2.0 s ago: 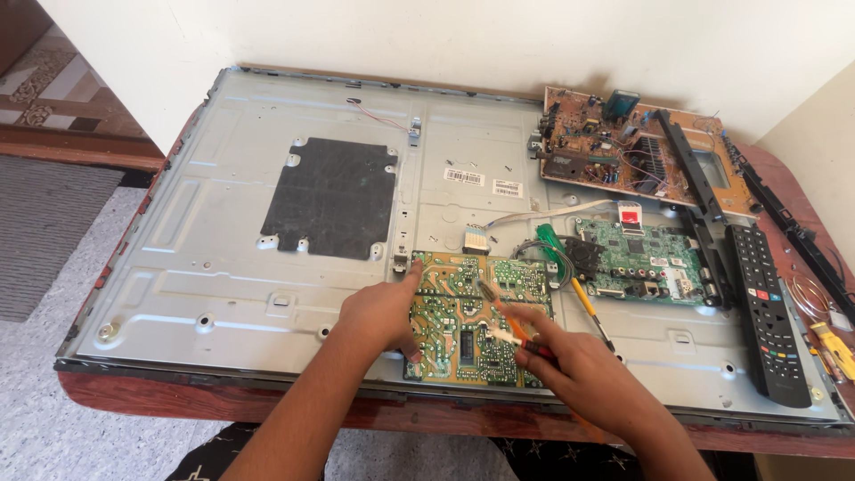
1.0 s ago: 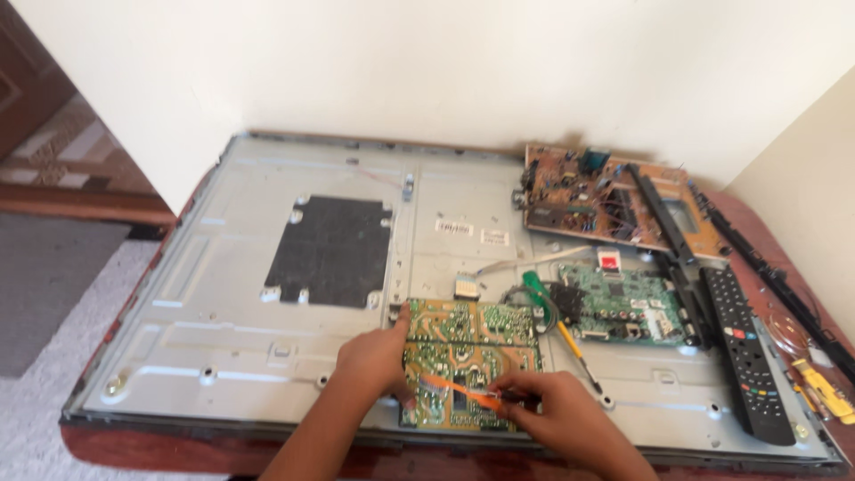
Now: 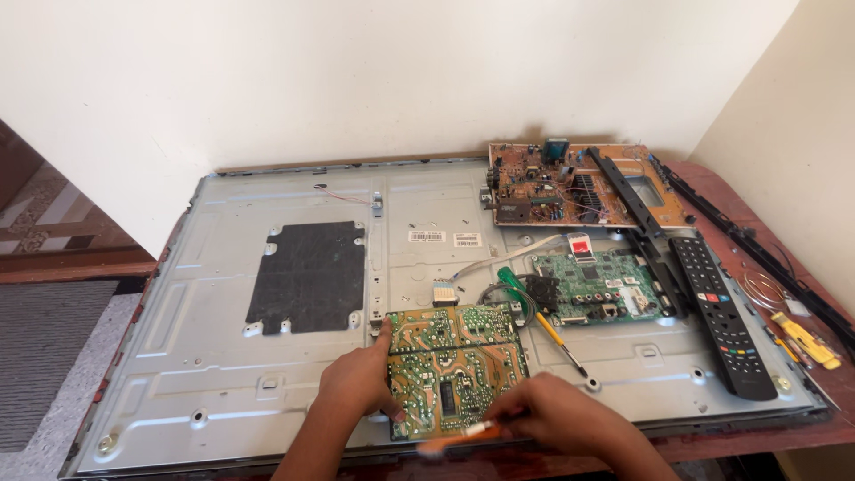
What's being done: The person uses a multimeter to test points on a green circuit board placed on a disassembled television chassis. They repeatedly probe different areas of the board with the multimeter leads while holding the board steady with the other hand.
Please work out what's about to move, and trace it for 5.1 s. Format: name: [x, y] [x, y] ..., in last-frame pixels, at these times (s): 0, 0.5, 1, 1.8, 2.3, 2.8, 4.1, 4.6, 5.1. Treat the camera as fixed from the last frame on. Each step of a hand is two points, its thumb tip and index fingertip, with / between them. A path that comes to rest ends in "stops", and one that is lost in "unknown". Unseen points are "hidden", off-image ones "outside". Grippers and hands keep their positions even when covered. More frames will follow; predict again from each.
orange toothbrush: [481, 433] [472, 407] [465, 428] [586, 370] [565, 381] stops
small red and black screwdriver: [500, 421] [495, 401] [487, 419] [609, 363] [566, 341] [465, 363] [411, 401] [409, 396] [407, 394]
right hand: [507, 430]/[486, 419] [494, 414]/[488, 399] [489, 427]/[476, 413] [596, 386]/[599, 370] [561, 364]/[552, 342] [459, 391]/[454, 383] [415, 414]/[418, 406] [412, 413]/[414, 406] [414, 409]/[418, 396]

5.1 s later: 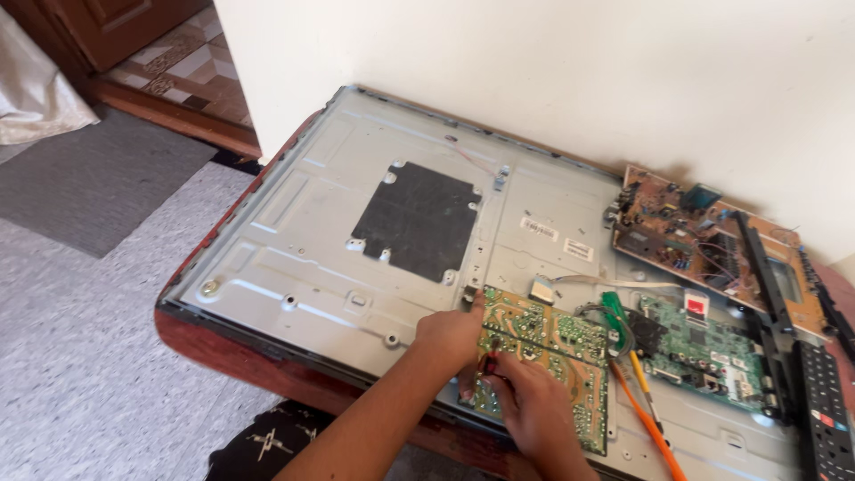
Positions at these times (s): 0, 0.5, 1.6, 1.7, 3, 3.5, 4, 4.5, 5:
small red and black screwdriver: [490, 365] [503, 373] [512, 361] [506, 362] [490, 357] [496, 351] [491, 357] stops
right hand: [493, 381]/[500, 371] [498, 388]/[504, 363] [502, 374]/[507, 367] [499, 373]/[504, 365] [490, 367]/[494, 350] [491, 364]/[497, 355] [487, 378]/[490, 367] stops

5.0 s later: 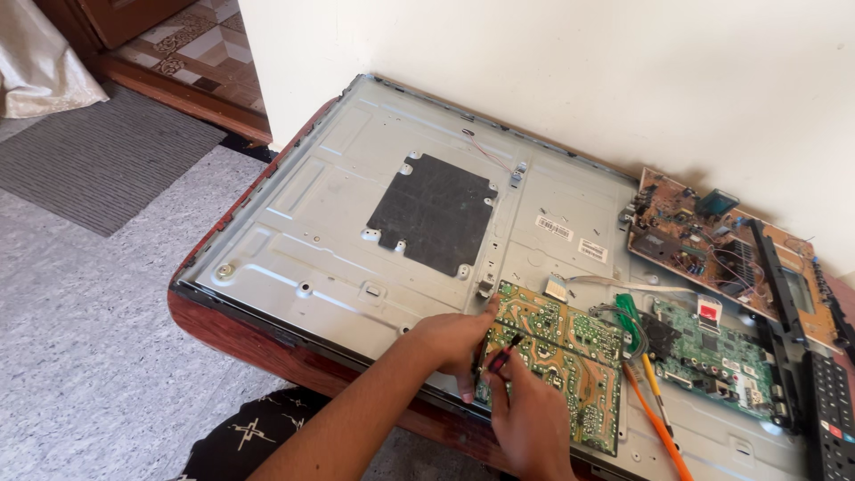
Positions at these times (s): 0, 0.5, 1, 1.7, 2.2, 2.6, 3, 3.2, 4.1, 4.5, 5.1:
small red and black screwdriver: [501, 358] [500, 351] [492, 361] [497, 348] [503, 357] [497, 378] [496, 364] [494, 379] [499, 373] stops
right hand: [489, 373]/[495, 358] [494, 369]/[499, 358] [486, 370]/[495, 363] [491, 370]/[495, 357] [492, 375]/[499, 365] [491, 385]/[498, 374] [494, 385]/[503, 375] [489, 387]/[493, 374] stops

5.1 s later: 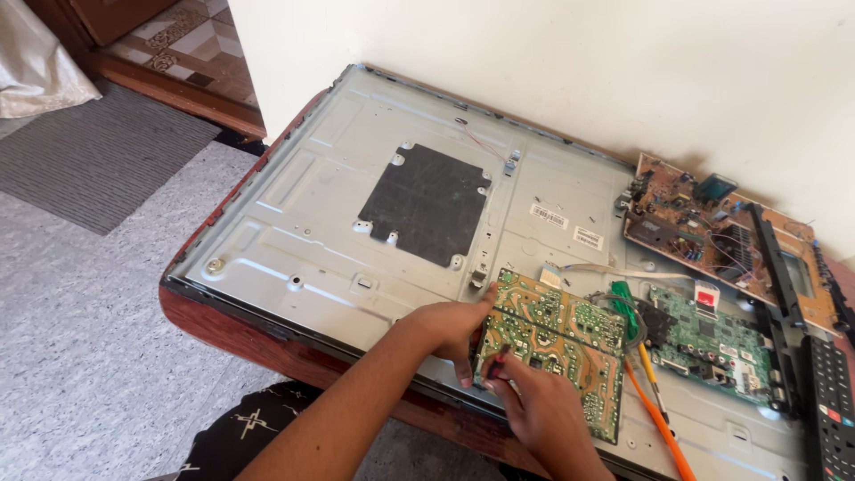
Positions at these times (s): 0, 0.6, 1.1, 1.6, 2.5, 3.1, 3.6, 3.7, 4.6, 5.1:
small red and black screwdriver: [496, 363] [495, 364] [484, 363] [496, 368] [495, 365] [508, 362] [495, 354] [501, 358] [502, 351] [719, 392]
left hand: [457, 386]/[490, 278] [458, 387]/[489, 280] [458, 384]/[490, 277] [461, 386]/[491, 278] [460, 385]/[492, 276] [460, 386]/[492, 276] [460, 385]/[492, 277] [461, 385]/[492, 276] [462, 388]/[492, 278] [453, 353]/[488, 265]
right hand: [488, 380]/[488, 369] [490, 383]/[489, 371] [488, 381]/[494, 373] [489, 379]/[493, 372] [491, 378]/[498, 368] [496, 373]/[497, 361] [498, 368]/[507, 363] [497, 370]/[503, 365] [501, 364]/[506, 359] [699, 416]/[701, 402]

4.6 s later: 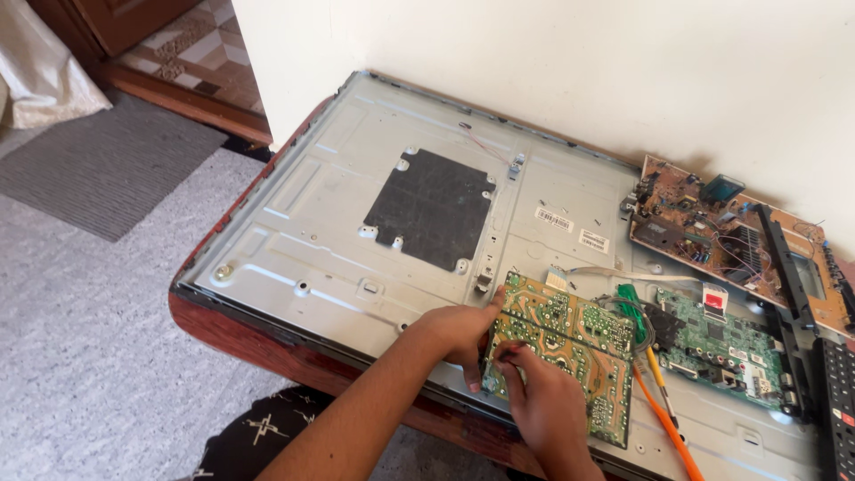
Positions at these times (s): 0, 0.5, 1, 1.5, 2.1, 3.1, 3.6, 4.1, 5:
orange toothbrush: [665, 421] [665, 421] [687, 438] [576, 379] [579, 407] [573, 382] [555, 430] [588, 437] [585, 408]
small red and black screwdriver: [506, 354] [728, 395] [682, 436] [587, 381] [585, 404] [590, 389] [580, 426] [620, 432] [619, 407]
left hand: [467, 392]/[496, 281] [457, 356]/[491, 267] [488, 352]/[510, 278] [489, 340]/[492, 286] [487, 344]/[489, 298] [483, 342]/[490, 295] [485, 341]/[489, 294] [483, 341]/[488, 294] [475, 390]/[503, 280]
right hand: [506, 367]/[511, 362] [708, 419]/[709, 405] [661, 450]/[669, 429] [577, 403]/[574, 406] [573, 421]/[565, 427] [584, 414]/[572, 390] [579, 437]/[562, 415] [616, 434]/[599, 415] [607, 421]/[595, 400]

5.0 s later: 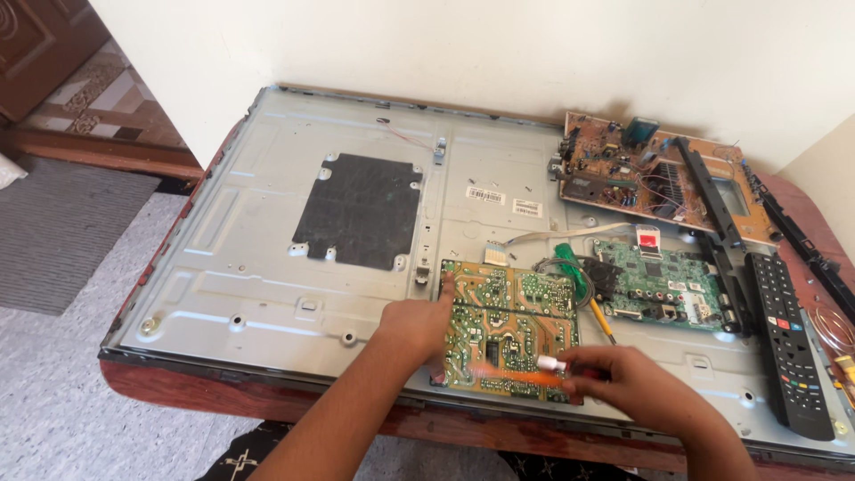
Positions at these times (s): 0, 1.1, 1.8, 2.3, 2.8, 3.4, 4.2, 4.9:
orange toothbrush: [537, 379] [629, 382] [622, 388] stops
small red and black screwdriver: [574, 369] [649, 375] [528, 327] [500, 349] [485, 371] [486, 359] [473, 364] [465, 357]
right hand: [564, 385]/[553, 367] [630, 391]/[638, 371] [511, 346]/[507, 329] [489, 373]/[486, 355] [473, 383]/[479, 369] [475, 382]/[474, 370] [471, 378]/[481, 373] [463, 373]/[472, 368]

